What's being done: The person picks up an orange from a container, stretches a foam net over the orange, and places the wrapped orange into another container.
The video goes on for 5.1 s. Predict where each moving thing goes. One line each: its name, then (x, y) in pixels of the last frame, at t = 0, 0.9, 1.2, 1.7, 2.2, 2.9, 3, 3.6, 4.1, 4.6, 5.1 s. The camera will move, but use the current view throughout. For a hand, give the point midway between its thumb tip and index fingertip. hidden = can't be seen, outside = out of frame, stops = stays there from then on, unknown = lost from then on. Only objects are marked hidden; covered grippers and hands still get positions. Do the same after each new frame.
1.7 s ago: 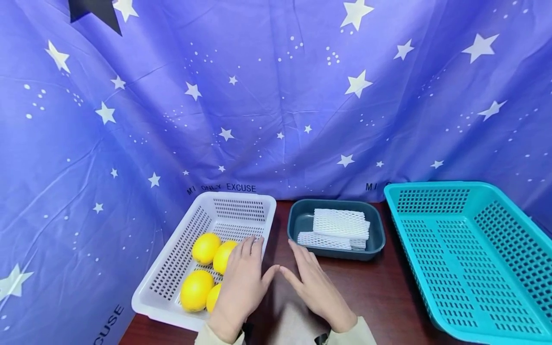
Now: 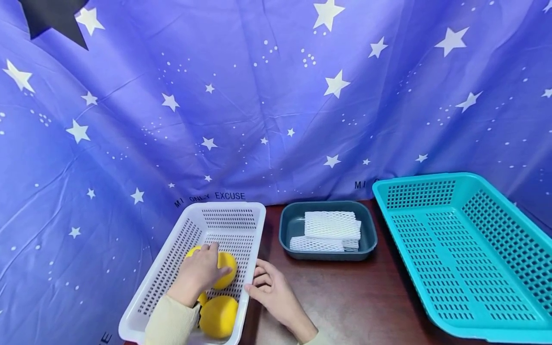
orange: (224, 269) (224, 269) (226, 268) (226, 268) (226, 267) (225, 257) (225, 255) (235, 248) (249, 252) (258, 257) (268, 256)
left hand: (230, 260) (231, 267) (233, 268) (236, 269) (235, 270) (234, 259) (235, 258) (246, 247) (259, 248) (270, 251) (280, 254)
right hand: (254, 272) (253, 274) (253, 274) (253, 275) (254, 273) (254, 274) (254, 274) (257, 274) (263, 267) (264, 262) (276, 260)

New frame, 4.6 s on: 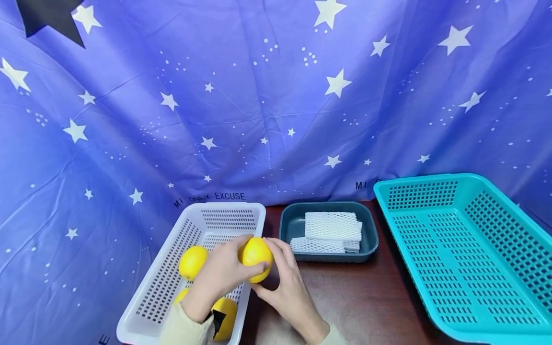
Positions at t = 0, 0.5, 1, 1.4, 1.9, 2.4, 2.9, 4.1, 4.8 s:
orange: (255, 259) (268, 257) (275, 260) (279, 261) (290, 265) (298, 272) (307, 280) (318, 286) (321, 287)
left hand: (269, 252) (279, 255) (278, 264) (282, 263) (292, 265) (307, 272) (318, 281) (331, 285) (334, 287)
right hand: (263, 263) (275, 262) (282, 262) (284, 262) (296, 265) (306, 269) (312, 276) (327, 280) (331, 281)

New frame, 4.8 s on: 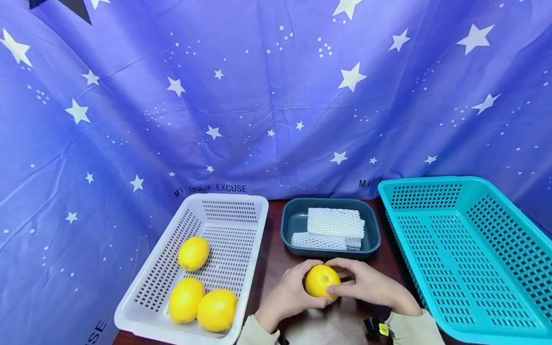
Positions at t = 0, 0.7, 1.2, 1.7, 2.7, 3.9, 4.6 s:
white foam net sleeve: (334, 221) (334, 221) (334, 221) (329, 221) (330, 221) (328, 219) (318, 226)
left hand: (334, 284) (334, 284) (334, 284) (334, 284) (334, 284) (334, 281) (322, 251)
right hand: (332, 278) (333, 252) (330, 232) (328, 228) (336, 227) (342, 225) (336, 232)

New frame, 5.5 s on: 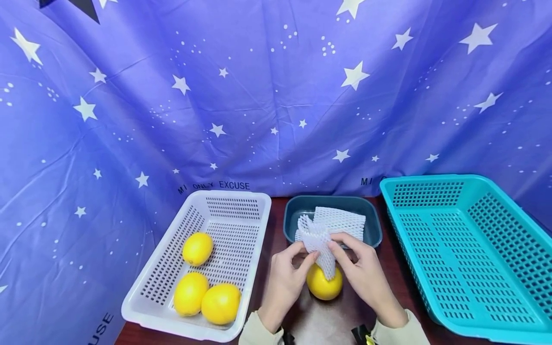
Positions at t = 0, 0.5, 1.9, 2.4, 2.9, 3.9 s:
white foam net sleeve: (317, 245) (329, 246) (315, 260) (312, 267) (312, 278) (307, 274)
left hand: (326, 253) (331, 250) (316, 252) (315, 249) (313, 243) (320, 253)
right hand: (335, 242) (337, 243) (328, 241) (326, 245) (322, 248) (327, 253)

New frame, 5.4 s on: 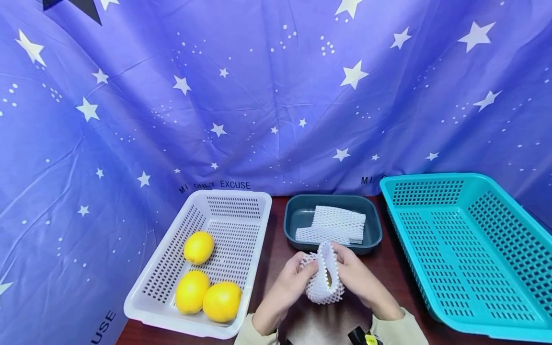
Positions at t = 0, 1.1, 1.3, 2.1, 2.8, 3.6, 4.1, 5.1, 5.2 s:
left hand: (326, 265) (323, 265) (322, 265) (319, 264) (316, 266) (315, 270) (315, 269) (327, 269) (328, 270)
right hand: (326, 256) (341, 257) (342, 259) (345, 260) (346, 261) (349, 263) (350, 263) (339, 262) (338, 264)

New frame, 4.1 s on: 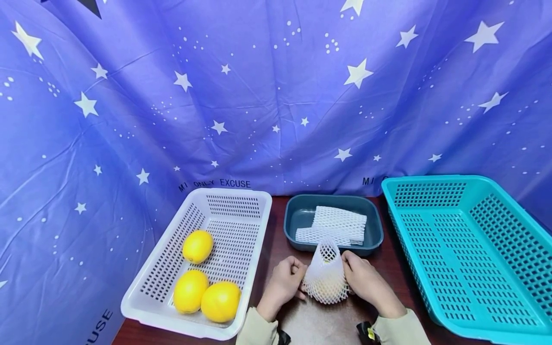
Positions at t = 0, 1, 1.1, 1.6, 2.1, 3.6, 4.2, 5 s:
orange: (327, 282) (326, 281) (327, 281) (326, 280) (325, 280) (326, 260) (327, 255) (329, 251)
white foam net sleeve: (327, 275) (326, 274) (327, 274) (326, 276) (325, 280) (327, 264) (328, 260) (329, 256)
left hand: (314, 270) (326, 270) (327, 271) (327, 280) (325, 284) (329, 271) (329, 272) (332, 267)
right hand: (350, 264) (339, 263) (338, 265) (339, 273) (338, 277) (347, 255) (347, 251) (342, 249)

